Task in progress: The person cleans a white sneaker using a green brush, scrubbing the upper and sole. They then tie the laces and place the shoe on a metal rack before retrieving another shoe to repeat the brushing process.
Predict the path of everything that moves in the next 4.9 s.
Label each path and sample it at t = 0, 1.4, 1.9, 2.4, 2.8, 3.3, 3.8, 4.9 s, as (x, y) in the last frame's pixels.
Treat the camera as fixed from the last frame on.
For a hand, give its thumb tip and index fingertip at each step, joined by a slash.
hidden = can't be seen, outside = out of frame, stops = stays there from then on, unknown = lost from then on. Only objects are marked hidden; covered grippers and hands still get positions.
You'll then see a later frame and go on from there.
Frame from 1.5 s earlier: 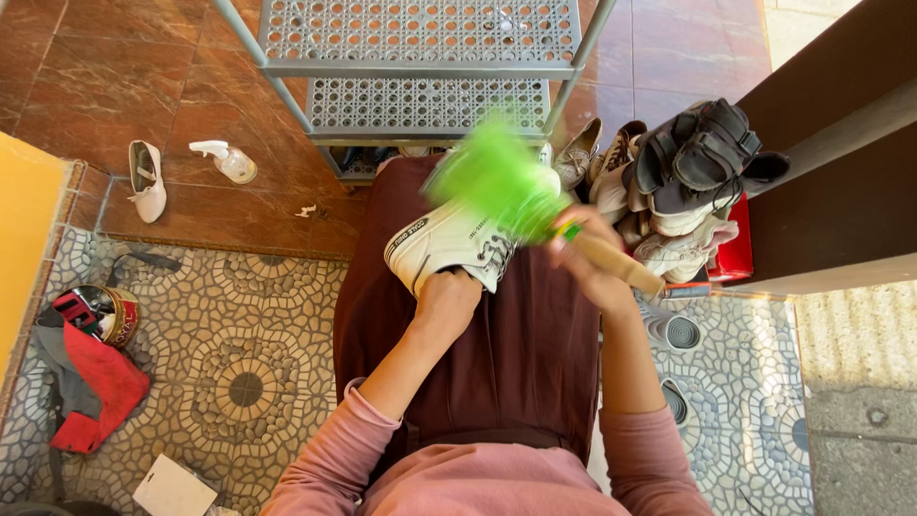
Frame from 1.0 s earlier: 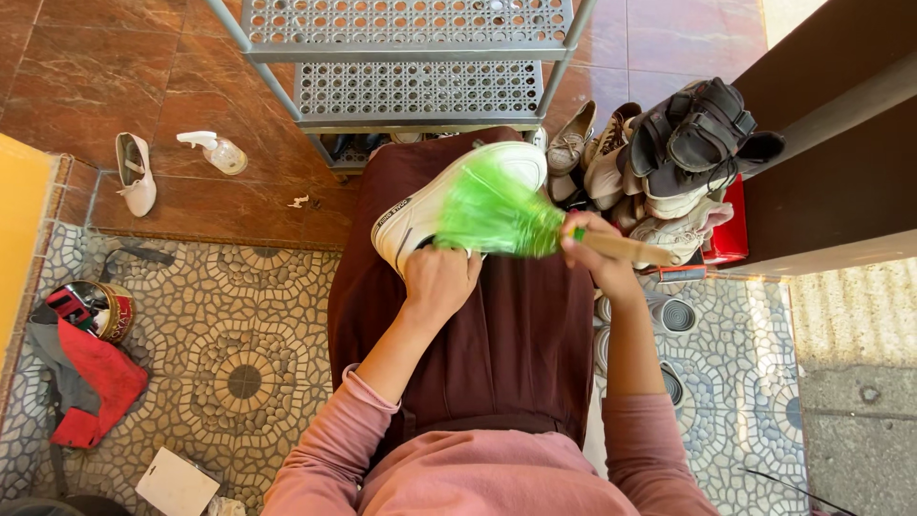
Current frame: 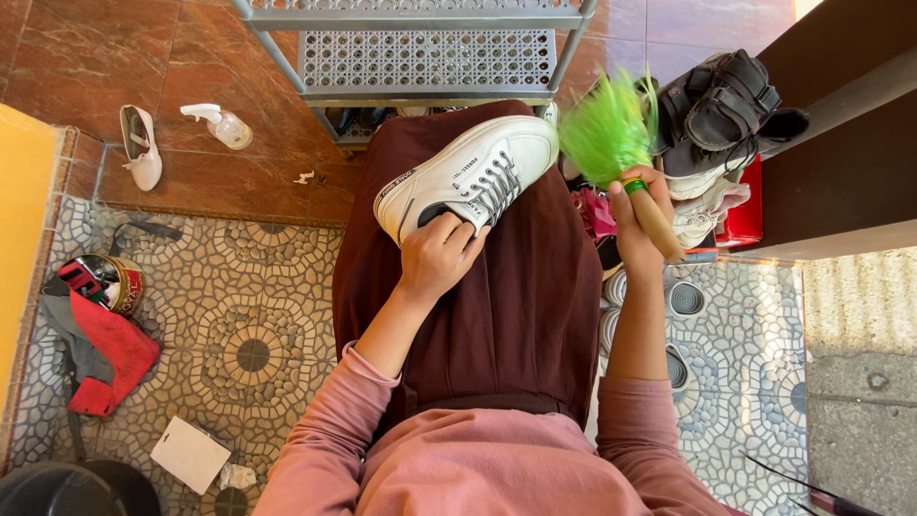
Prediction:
white sneaker with gray laces: (467, 175) (488, 190) (496, 147) (442, 174) (438, 165) (475, 205) (465, 202) (505, 180)
green brush with wooden handle: (625, 165) (598, 175) (678, 128) (585, 169) (543, 171) (581, 150) (536, 204) (502, 245)
left hand: (486, 227)/(468, 232) (464, 173)/(449, 191) (433, 164)/(441, 164) (406, 205)/(407, 216) (462, 231)/(467, 227) (393, 195)/(418, 198) (396, 194)/(413, 201) (406, 186)/(439, 185)
right hand: (614, 184)/(623, 176) (610, 200)/(618, 189) (656, 147)/(677, 139) (590, 167)/(597, 165) (564, 168)/(554, 168) (597, 169)/(597, 165) (546, 228)/(549, 216) (543, 243)/(532, 241)

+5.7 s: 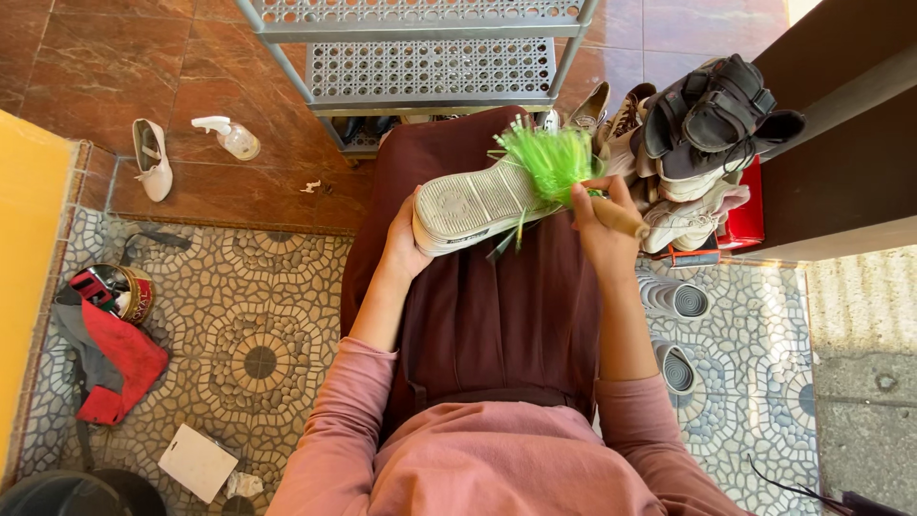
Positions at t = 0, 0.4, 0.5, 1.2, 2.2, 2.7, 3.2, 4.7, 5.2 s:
white sneaker with gray laces: (490, 201) (482, 202) (481, 201) (509, 180) (514, 180) (493, 199) stops
green brush with wooden handle: (573, 186) (577, 211) (579, 211) (567, 206) (547, 211) (608, 184) (630, 180) (576, 212) (605, 192)
left hand: (416, 187)/(441, 186) (420, 187)/(441, 187) (420, 188)/(442, 187) (423, 189)/(445, 190) (423, 190)/(443, 192) (476, 249)/(426, 182) stops
right hand: (574, 191)/(581, 191) (595, 195)/(588, 206) (599, 190)/(592, 202) (594, 194)/(597, 187) (574, 196)/(578, 199) (642, 173)/(633, 177) (634, 173)/(653, 175) (590, 212)/(594, 213) (598, 193)/(622, 196)

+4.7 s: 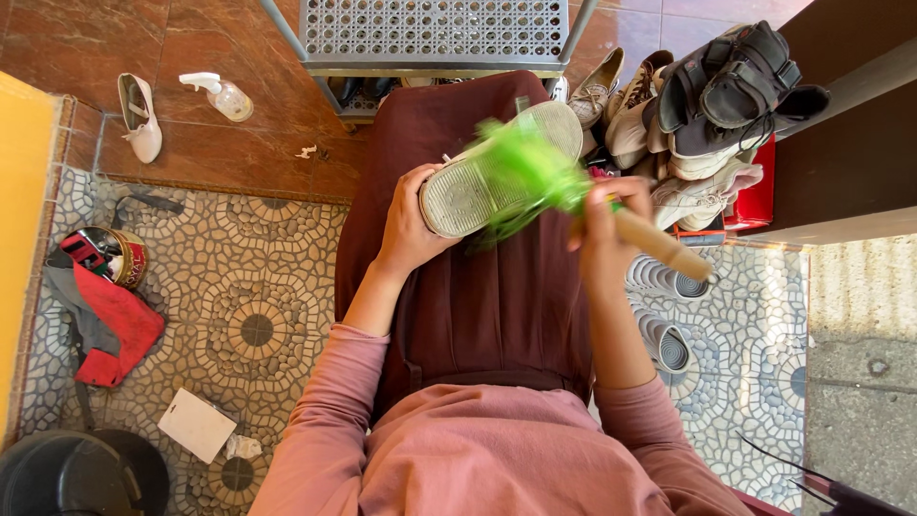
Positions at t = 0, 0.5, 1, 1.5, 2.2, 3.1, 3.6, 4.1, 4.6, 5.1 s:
white sneaker with gray laces: (490, 178) (497, 179) (491, 180) (513, 166) (507, 171) (502, 174) (456, 142) (428, 132) (441, 95) (483, 108)
green brush with wooden handle: (582, 193) (612, 172) (579, 172) (507, 224) (552, 198) (644, 165) (631, 176) (521, 201) (663, 127) (536, 5)
left hand: (469, 225)/(432, 171) (472, 227)/(435, 172) (473, 228)/(435, 171) (476, 230)/(446, 176) (476, 227)/(447, 174) (474, 229)/(434, 170) (434, 197)/(384, 162) (412, 184)/(373, 169) (432, 150)/(376, 124) (472, 156)/(421, 120)
right hand: (596, 194)/(600, 195) (606, 174)/(630, 177) (575, 184)/(594, 177) (519, 236)/(527, 220) (592, 223)/(590, 196) (623, 183)/(648, 171) (602, 174)/(610, 163) (465, 226)/(456, 221) (599, 108)/(593, 94) (515, 18)/outside

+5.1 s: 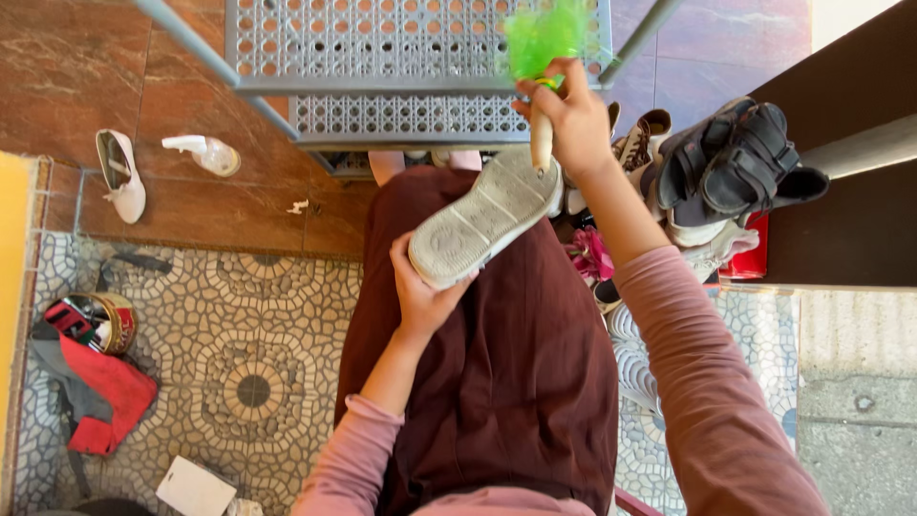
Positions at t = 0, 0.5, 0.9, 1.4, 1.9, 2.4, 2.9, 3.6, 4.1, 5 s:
white sneaker with gray laces: (484, 218) (480, 207) (486, 224) (472, 260) (458, 264) (465, 312) (466, 306) (498, 217) (494, 229) (477, 226)
green brush with wooden handle: (543, 75) (522, 56) (554, 63) stops
left hand: (473, 270)/(416, 233) (473, 259)/(420, 220) (469, 279)/(431, 241) (458, 318)/(483, 313) (480, 359)/(486, 349) (463, 425)/(491, 430) (460, 339)/(458, 332) (463, 278)/(464, 276) (476, 311)/(481, 303) (456, 294)/(454, 285)
right hand: (521, 107)/(522, 87) (511, 93)/(517, 40) (549, 157)/(586, 91) (514, 238)/(521, 194) (488, 277)/(489, 261) (524, 314)/(512, 285) (521, 321)/(502, 306) (507, 293)/(510, 290) (496, 312)/(515, 310) (484, 310)/(492, 301)

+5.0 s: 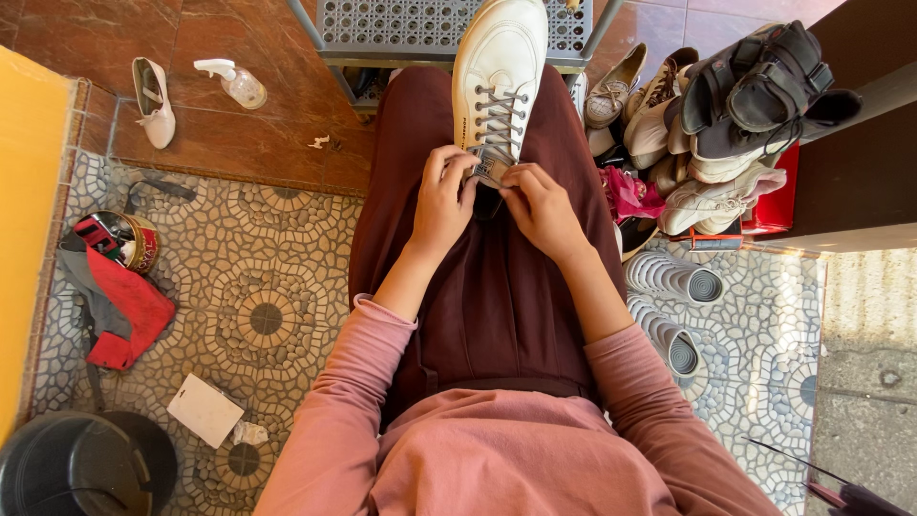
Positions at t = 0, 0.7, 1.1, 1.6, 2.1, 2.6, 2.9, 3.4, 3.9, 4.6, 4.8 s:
left hand: (474, 177)/(473, 161) (476, 160)/(473, 148) (471, 159)/(470, 153) (474, 162)/(475, 153) (478, 158)/(477, 153) (472, 158)/(476, 153) (474, 161)/(474, 149) (481, 164)/(480, 151) (473, 156)/(476, 148) (457, 154)/(459, 145) (454, 152)/(455, 145)
right hand: (501, 188)/(509, 178) (500, 169)/(508, 169) (494, 171)/(505, 171) (492, 163)/(494, 159) (492, 167)/(496, 163) (494, 165)/(498, 160) (491, 168)/(499, 156) (490, 168)/(490, 156) (488, 168)/(491, 154) (476, 160)/(480, 157) (484, 160)/(490, 152)

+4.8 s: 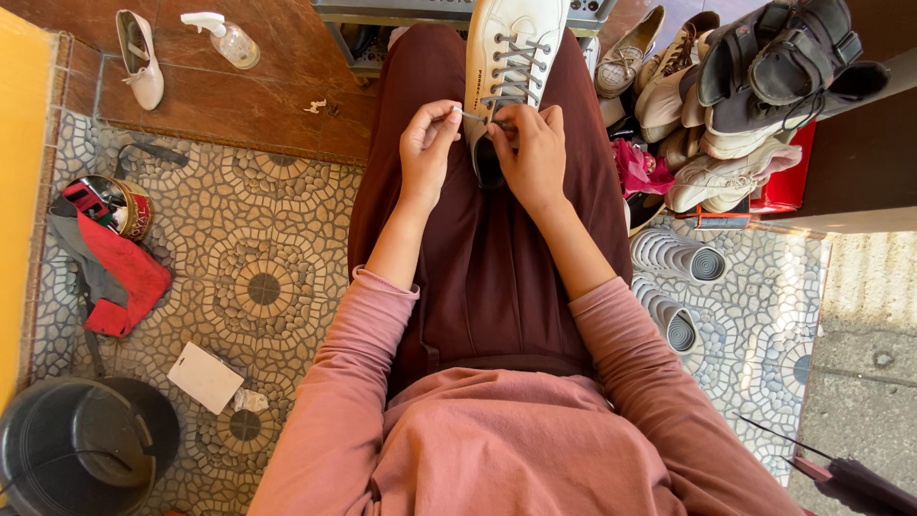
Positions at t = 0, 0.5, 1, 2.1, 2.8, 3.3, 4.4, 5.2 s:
white sneaker with gray laces: (513, 60) (516, 61) (515, 60) (510, 63) (513, 67) (512, 71) (509, 81) (509, 86)
left hand: (458, 117)/(460, 109) (493, 140)/(483, 108) (479, 122)/(470, 103) (477, 128)/(477, 103) (486, 119)/(484, 110) (480, 115)/(480, 111) (466, 153)/(466, 156) (437, 183)/(438, 187)
right hand: (490, 126)/(497, 117) (500, 129)/(505, 121) (498, 124)/(502, 121) (487, 132)/(490, 125) (495, 139)/(498, 132) (495, 137)/(499, 132) (535, 145)/(533, 144) (580, 175)/(576, 180)

